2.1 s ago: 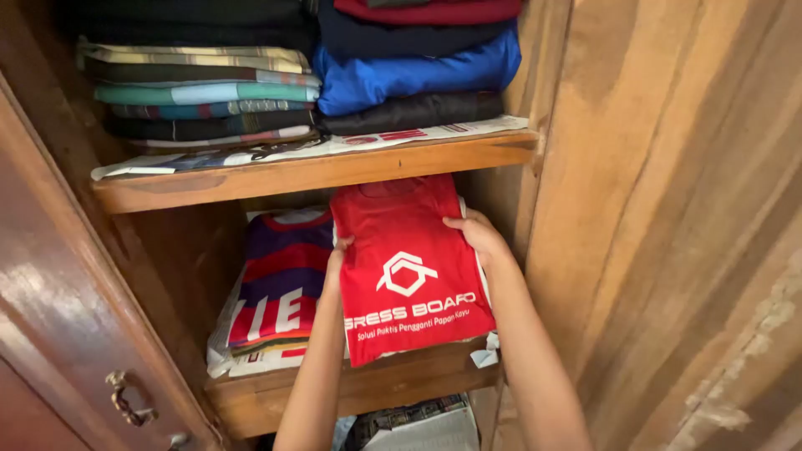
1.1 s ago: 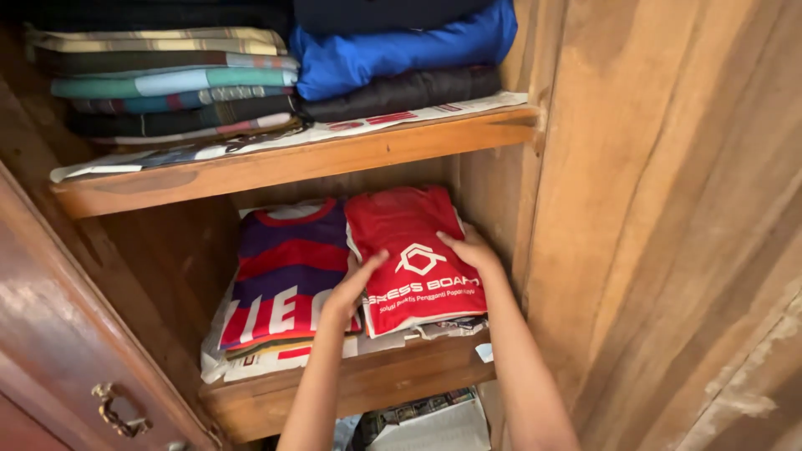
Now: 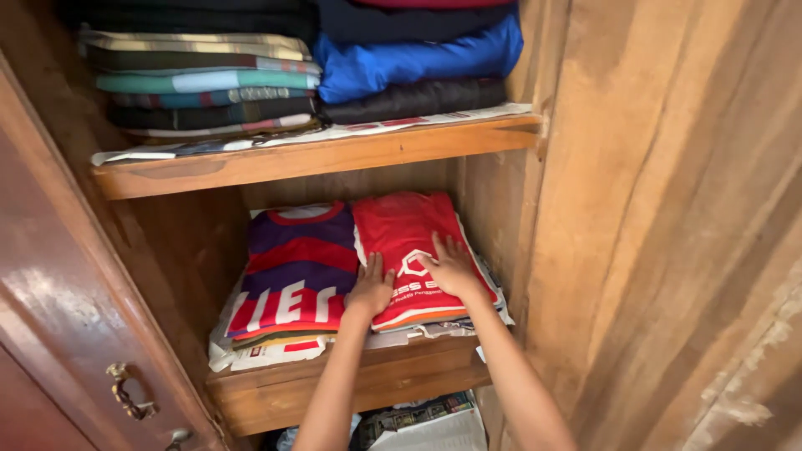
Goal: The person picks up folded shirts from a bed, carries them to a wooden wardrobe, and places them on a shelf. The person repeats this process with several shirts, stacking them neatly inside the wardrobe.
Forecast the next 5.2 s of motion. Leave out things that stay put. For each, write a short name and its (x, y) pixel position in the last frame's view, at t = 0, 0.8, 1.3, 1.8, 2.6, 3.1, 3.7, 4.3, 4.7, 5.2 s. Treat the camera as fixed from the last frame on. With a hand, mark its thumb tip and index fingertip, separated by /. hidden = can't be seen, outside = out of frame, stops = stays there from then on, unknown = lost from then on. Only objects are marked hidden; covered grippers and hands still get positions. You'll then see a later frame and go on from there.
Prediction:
folded shirt stack with red printed T-shirt on top: (411, 254) (420, 239) (420, 239) (420, 239) (420, 239) (420, 239) (420, 239) hidden hidden hidden
left hand: (391, 271)/(377, 253) (392, 291)/(383, 274) (366, 321)/(369, 307) (380, 361)/(376, 324) (448, 392)/(446, 347) (524, 417)/(525, 369) outside unknown
right hand: (416, 253)/(435, 228) (435, 281)/(453, 261) (471, 289)/(460, 277) (568, 308)/(532, 293) (685, 400)/(649, 364) outside outside unknown

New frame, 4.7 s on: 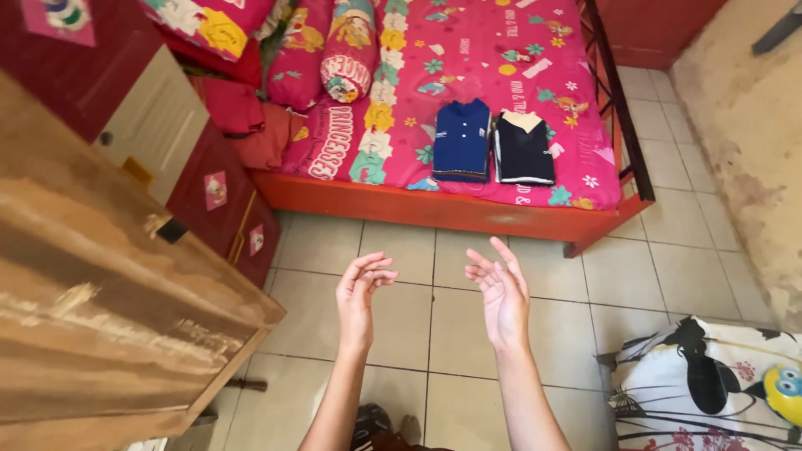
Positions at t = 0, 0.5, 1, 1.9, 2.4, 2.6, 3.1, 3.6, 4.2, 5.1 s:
folded shirt stack with blue polo on top: (461, 142) (461, 142) (461, 142) (461, 142) (461, 142) (461, 142) (461, 142) (446, 129) stops
left hand: (368, 271)/(381, 256) (387, 193)/(399, 186) (398, 139)/(411, 135) (428, 67)/(433, 62) (444, 86)/(448, 78) (442, 101)/(449, 90) (427, 129)/(426, 125) (421, 139)/(414, 141) (422, 139)/(417, 138) (417, 121)/(422, 124)
right hand: (498, 265)/(494, 239) (505, 204)/(503, 186) (499, 166)/(497, 153) (514, 71)/(509, 67) (496, 79)/(492, 79) (483, 91)/(480, 91) (467, 128)/(469, 126) (465, 133)/(472, 135) (467, 130)/(474, 134) (468, 113)/(465, 121)

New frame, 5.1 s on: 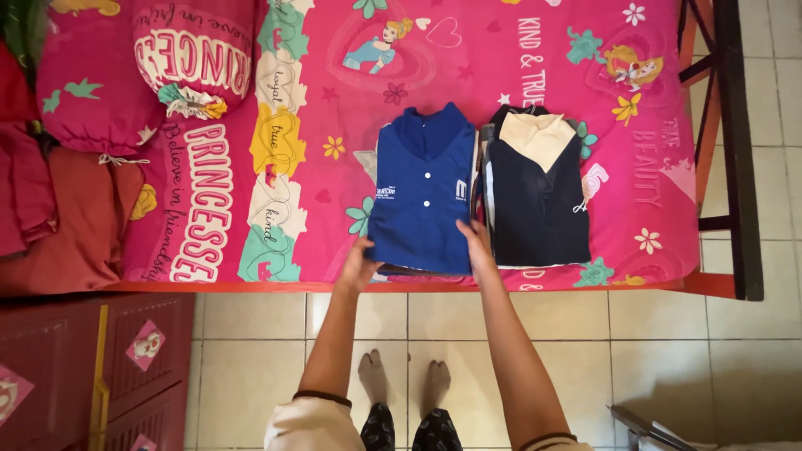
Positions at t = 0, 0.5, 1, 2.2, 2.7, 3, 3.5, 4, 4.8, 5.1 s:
folded shirt stack with blue polo on top: (422, 192) (417, 200) (415, 210) (395, 328) (428, 390) (441, 422) outside outside outside outside
left hand: (371, 239)/(381, 230) (362, 200)/(381, 209) (377, 216)/(377, 207) (330, 383)/(333, 339) outside/(367, 430) outside outside outside outside outside
right hand: (459, 224)/(454, 223) (449, 205)/(453, 194) (446, 210)/(450, 201) (485, 343)/(461, 305) (527, 427)/(490, 380) outside/(534, 411) outside outside outside outside

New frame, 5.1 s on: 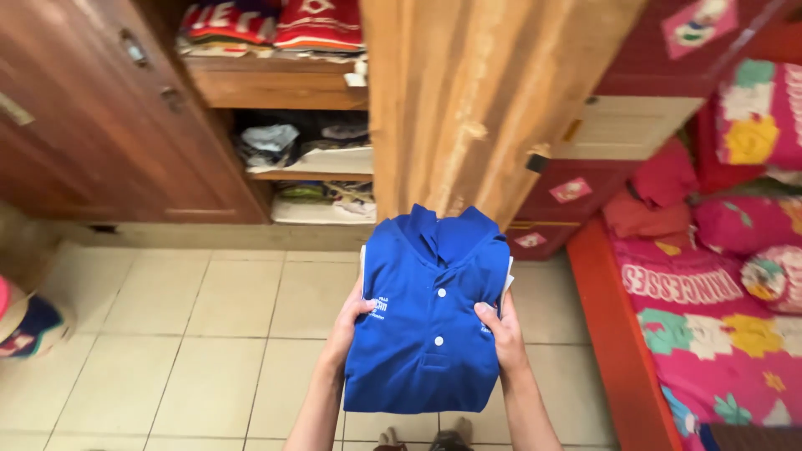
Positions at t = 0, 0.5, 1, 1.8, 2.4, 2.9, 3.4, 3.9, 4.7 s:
folded shirt stack with blue polo on top: (429, 313) (347, 284) (307, 225) (243, 168) (195, 132) (199, 93) (204, 40) outside outside
left hand: (369, 304)/(376, 266) (303, 293)/(306, 258) (270, 244)/(263, 215) (188, 174)/(218, 159) (153, 131)/(190, 123) (157, 91)/(189, 85) (160, 32)/(186, 27) outside outside
right hand: (479, 306)/(485, 269) (406, 270)/(407, 237) (371, 224)/(374, 196) (353, 155)/(326, 159) (295, 138)/(291, 136) (277, 113)/(287, 100) (270, 65)/(284, 43) (263, 9)/outside outside

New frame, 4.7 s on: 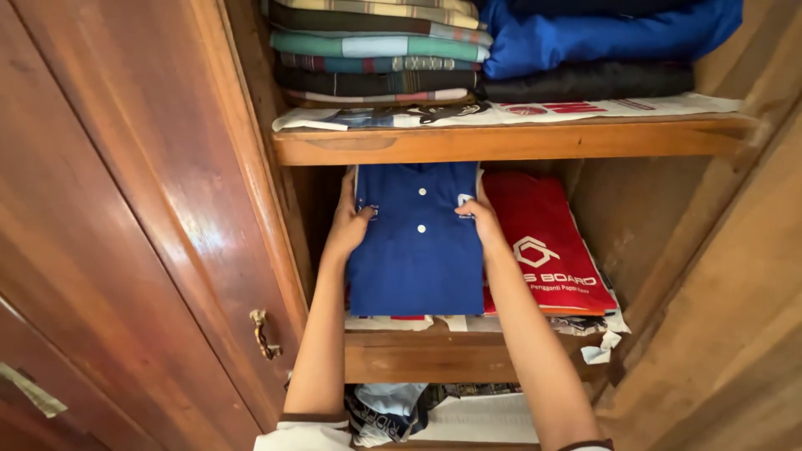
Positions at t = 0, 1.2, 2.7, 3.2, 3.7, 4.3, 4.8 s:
left hand: (371, 211)/(356, 163) (395, 204)/(384, 189) (343, 340)/(344, 324) (395, 425)/(400, 393) outside/(435, 450) outside outside
right hand: (463, 210)/(464, 173) (409, 200)/(414, 181) (544, 314)/(507, 302) (641, 415)/(598, 384) outside outside outside

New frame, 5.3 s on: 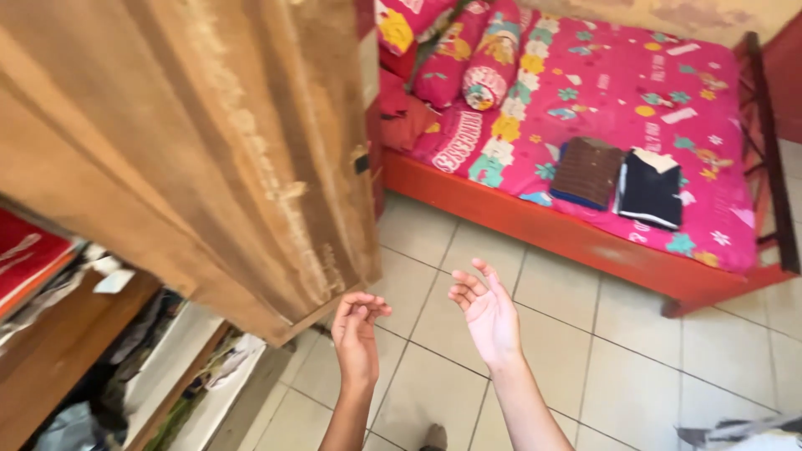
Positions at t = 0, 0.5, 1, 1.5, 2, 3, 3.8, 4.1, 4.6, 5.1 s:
left hand: (363, 308)/(369, 300) (463, 274)/(471, 267) (507, 227)/(517, 222) (518, 175)/(526, 173) (543, 144)/(550, 151) (596, 63)/(610, 67) (591, 69)/(595, 69) (587, 85)/(591, 85) (561, 130)/(557, 125) (546, 145)/(539, 150)
right hand: (493, 276)/(474, 264) (593, 269)/(574, 254) (636, 243)/(619, 231) (636, 211)/(625, 201) (659, 197)/(650, 187) (717, 122)/(699, 118) (648, 111)/(638, 111) (622, 112)/(612, 116) (584, 127)/(582, 124) (576, 152)/(568, 136)

